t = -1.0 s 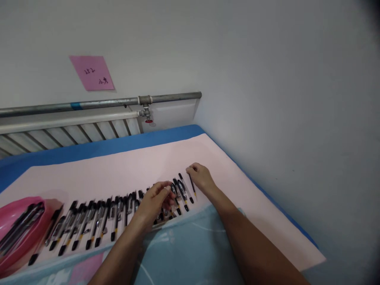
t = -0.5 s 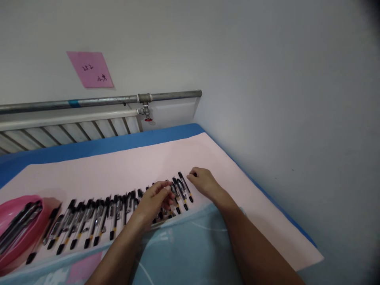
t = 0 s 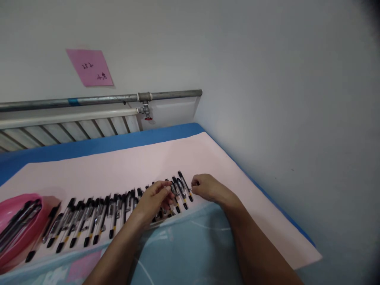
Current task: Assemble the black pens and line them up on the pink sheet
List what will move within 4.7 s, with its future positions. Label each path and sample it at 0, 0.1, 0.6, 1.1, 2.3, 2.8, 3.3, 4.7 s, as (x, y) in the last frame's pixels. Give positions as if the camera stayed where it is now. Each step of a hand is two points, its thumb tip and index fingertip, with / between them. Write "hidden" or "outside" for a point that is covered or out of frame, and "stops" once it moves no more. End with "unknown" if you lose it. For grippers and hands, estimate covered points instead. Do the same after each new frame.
black pen with clear barrel: (195, 184) (197, 175) (188, 182) (187, 180) (187, 180) (187, 180) (187, 180) hidden
black pen with clear barrel: hidden hidden hidden hidden hidden (15, 220) (46, 189) (181, 187)
left hand: (172, 187)/(172, 184) (172, 187)/(173, 185) (172, 187)/(173, 184) (171, 190)/(170, 186) outside (12, 226)/(4, 223) (49, 194)/(53, 193) (175, 199)/(180, 202)
right hand: (195, 187)/(192, 187) (194, 177)/(191, 175) (190, 177)/(185, 173) (195, 175)/(190, 173) (190, 177)/(187, 177) (191, 177)/(189, 178) (191, 173)/(187, 174) (191, 161)/(189, 166)

